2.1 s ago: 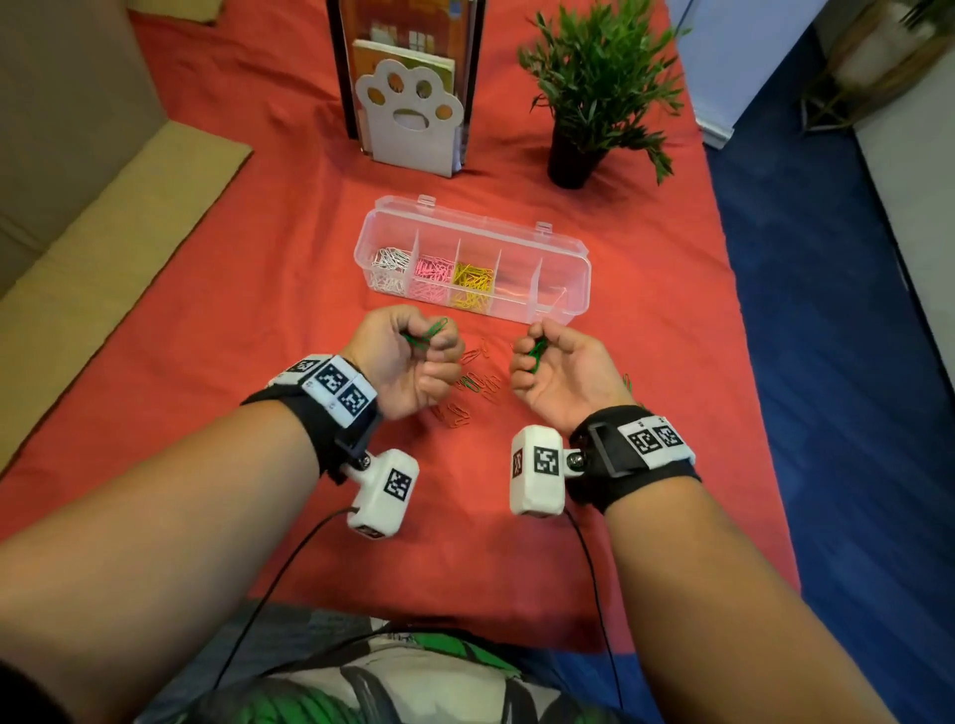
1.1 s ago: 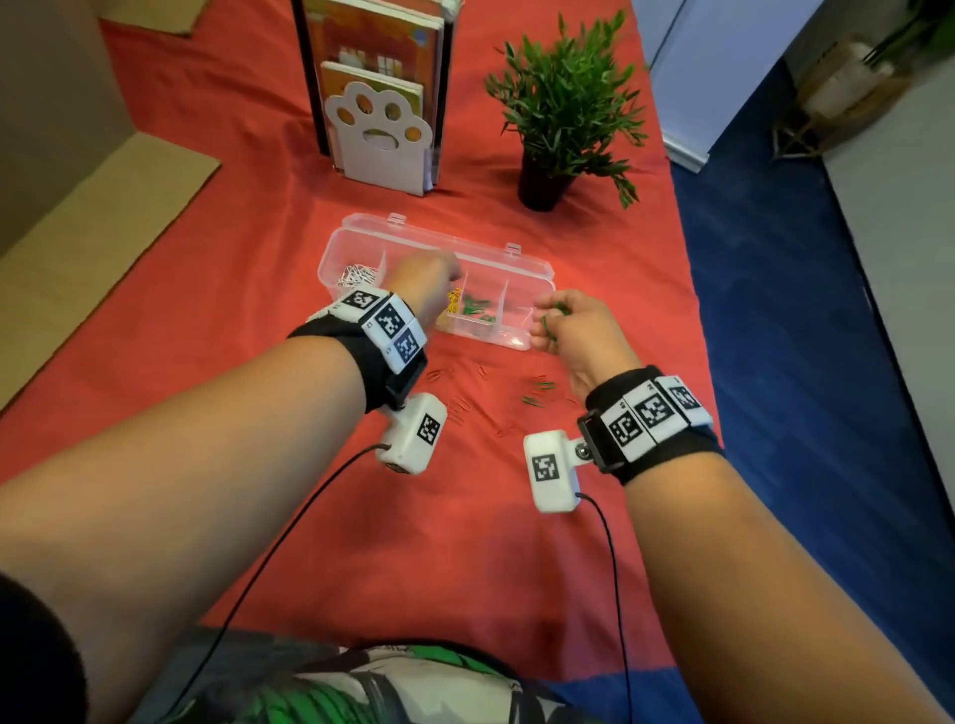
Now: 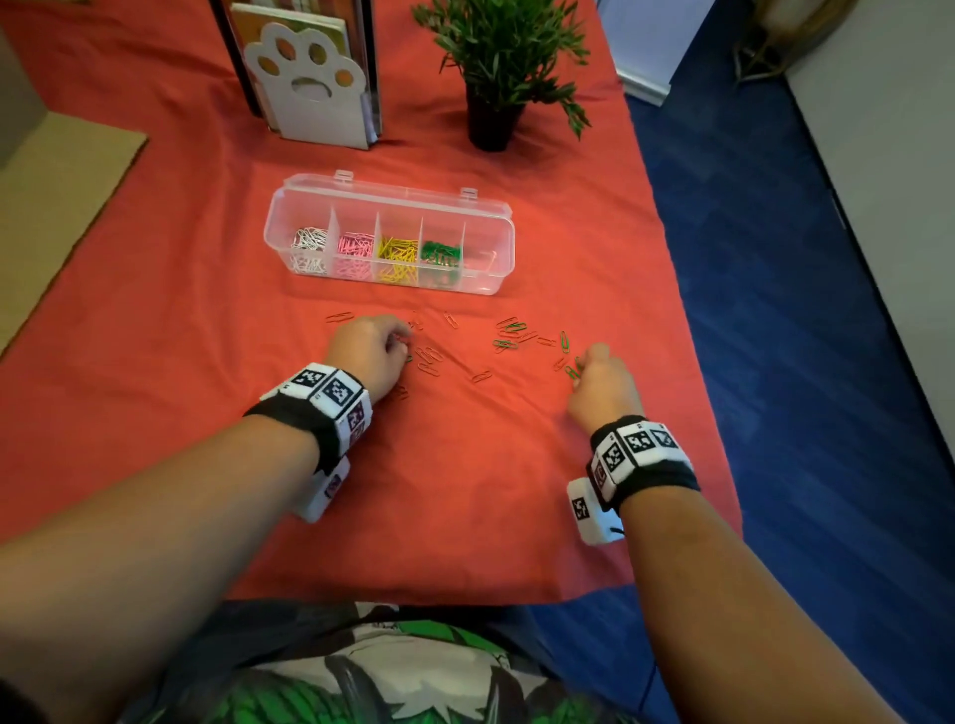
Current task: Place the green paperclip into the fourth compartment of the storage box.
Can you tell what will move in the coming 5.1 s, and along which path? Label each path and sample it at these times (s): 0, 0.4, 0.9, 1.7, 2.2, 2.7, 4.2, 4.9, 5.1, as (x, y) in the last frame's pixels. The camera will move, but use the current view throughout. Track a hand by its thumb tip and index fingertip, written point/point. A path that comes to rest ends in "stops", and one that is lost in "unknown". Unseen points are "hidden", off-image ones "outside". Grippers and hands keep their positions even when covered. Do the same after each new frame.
bunch of green paperclips: (510, 334) (510, 334) (510, 334) (510, 334) (510, 334) (510, 334) (505, 339) (427, 335) (426, 276)
left hand: (402, 344)/(414, 337) (399, 332)/(421, 316) (400, 361)/(403, 352) (480, 324)/(486, 329) (508, 344)/(507, 339) (470, 322)/(475, 330) (496, 332)/(489, 336) (427, 317)/(456, 311) (433, 256)/(443, 251)
right hand: (581, 382)/(588, 365) (599, 351)/(595, 344) (576, 367)/(584, 350) (573, 363)/(560, 362) (570, 336)/(566, 335) (560, 341)/(545, 340) (539, 353)/(541, 367) (527, 356)/(530, 358) (538, 363)/(538, 348)

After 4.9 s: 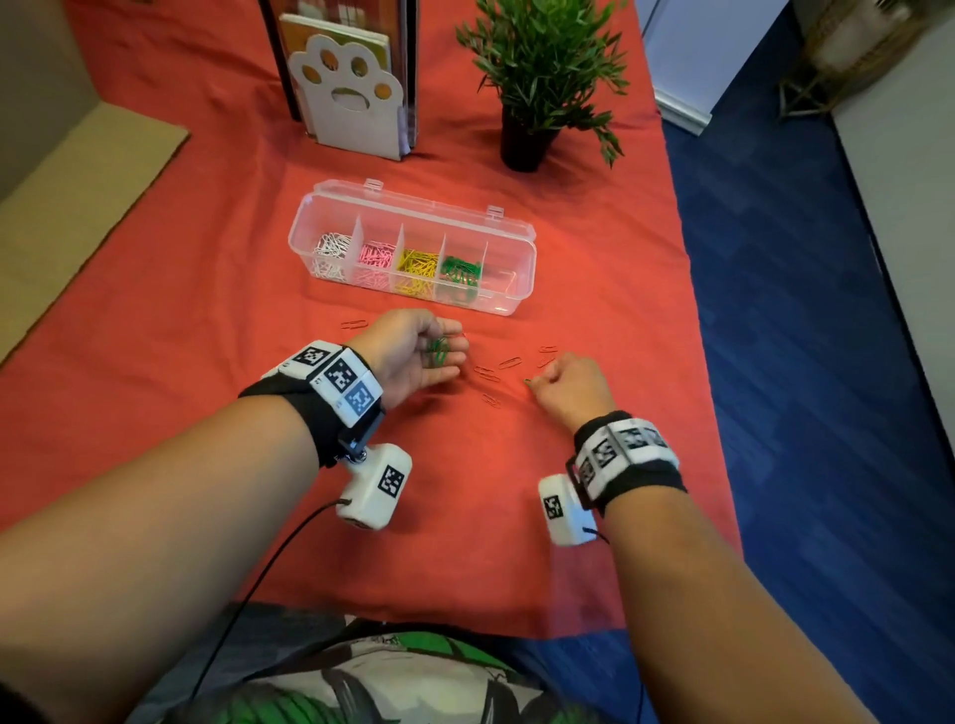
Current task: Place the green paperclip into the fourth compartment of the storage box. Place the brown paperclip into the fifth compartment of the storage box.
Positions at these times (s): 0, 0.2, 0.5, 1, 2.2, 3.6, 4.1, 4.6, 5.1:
bunch of green paperclips: (437, 352) (441, 295) (460, 269) hidden hidden hidden hidden hidden hidden
left hand: (439, 335)/(468, 331) (450, 275)/(461, 271) (447, 247)/(452, 230) (331, 339)/(346, 317) (325, 384)/(338, 375) (363, 332)/(376, 306) (339, 311)/(358, 318) (362, 302)/(374, 303) (392, 345)/(380, 338)
right hand: (536, 382)/(539, 383) (547, 389)/(549, 374) (531, 363)/(537, 368) (459, 228)/(458, 239) (429, 419)/(418, 403) (450, 363)/(444, 361) (442, 371)/(435, 369) (473, 339)/(466, 344) (460, 344)/(459, 344)

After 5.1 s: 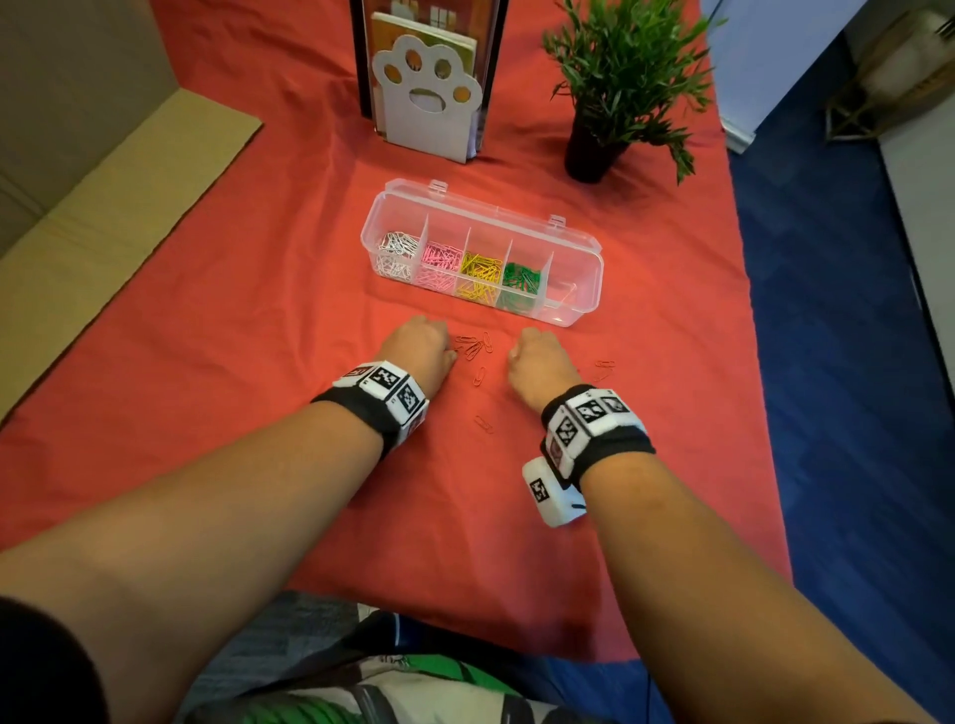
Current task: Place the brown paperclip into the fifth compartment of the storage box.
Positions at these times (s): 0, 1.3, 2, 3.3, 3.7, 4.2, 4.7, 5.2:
bunch of brown paperclips: (469, 346) hidden hidden (481, 383) (493, 355) (507, 321) (520, 289) (564, 301)
left hand: (453, 348)/(439, 340) (476, 357)/(470, 346) (461, 347)/(465, 353) (494, 366)/(497, 372) (515, 367)/(508, 378) (510, 359)/(506, 370) (537, 274)/(551, 266) (595, 257)/(595, 244)
right hand: (520, 353)/(517, 352) (546, 375)/(536, 369) (574, 375)/(563, 367) (538, 420)/(546, 407) (566, 403)/(567, 399) (613, 268)/(607, 261) (619, 266)/(603, 252) (620, 383)/(621, 366)

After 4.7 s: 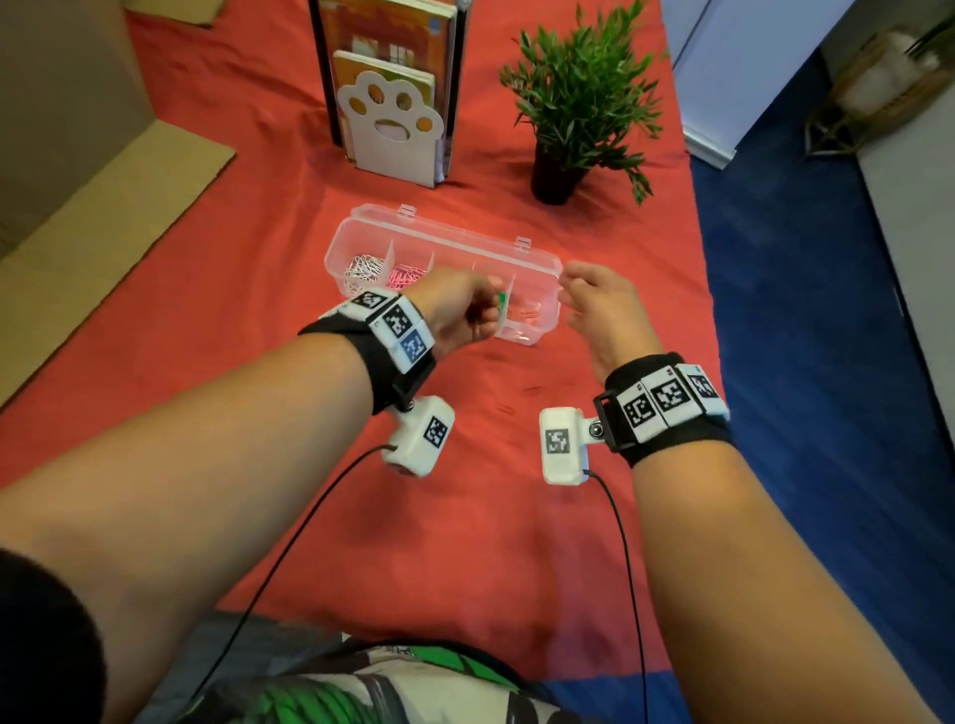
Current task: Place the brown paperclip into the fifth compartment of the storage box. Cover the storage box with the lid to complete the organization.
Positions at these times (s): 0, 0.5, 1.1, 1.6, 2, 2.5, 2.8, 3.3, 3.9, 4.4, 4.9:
clear plastic storage box: (443, 269) (443, 269) (443, 269) (443, 269) (443, 269) (443, 269) (445, 280) (435, 303) (430, 308) stops
bunch of brown paperclips: (477, 311) (524, 321) (524, 321) (524, 321) (524, 321) (524, 321) (524, 321) (524, 321) (524, 321) (524, 321) hidden
left hand: (491, 297)/(503, 289) (549, 279)/(551, 267) (535, 444)/(520, 421) (515, 416)/(516, 407) (542, 293)/(537, 274) (408, 268)/(403, 249) (364, 287)/(366, 280) (320, 328)/(328, 319) (326, 331)/(318, 326) (317, 309)/(291, 286) (326, 309)/(317, 278)
right hand: (572, 288)/(553, 275) (582, 400)/(584, 383) (580, 434)/(579, 425) (606, 454)/(599, 434) (600, 447)/(595, 428) (596, 445)/(590, 452) (589, 461)/(595, 444) (572, 294)/(563, 272) (546, 304)/(543, 297) (568, 325)/(552, 286) (499, 358)/(507, 310)

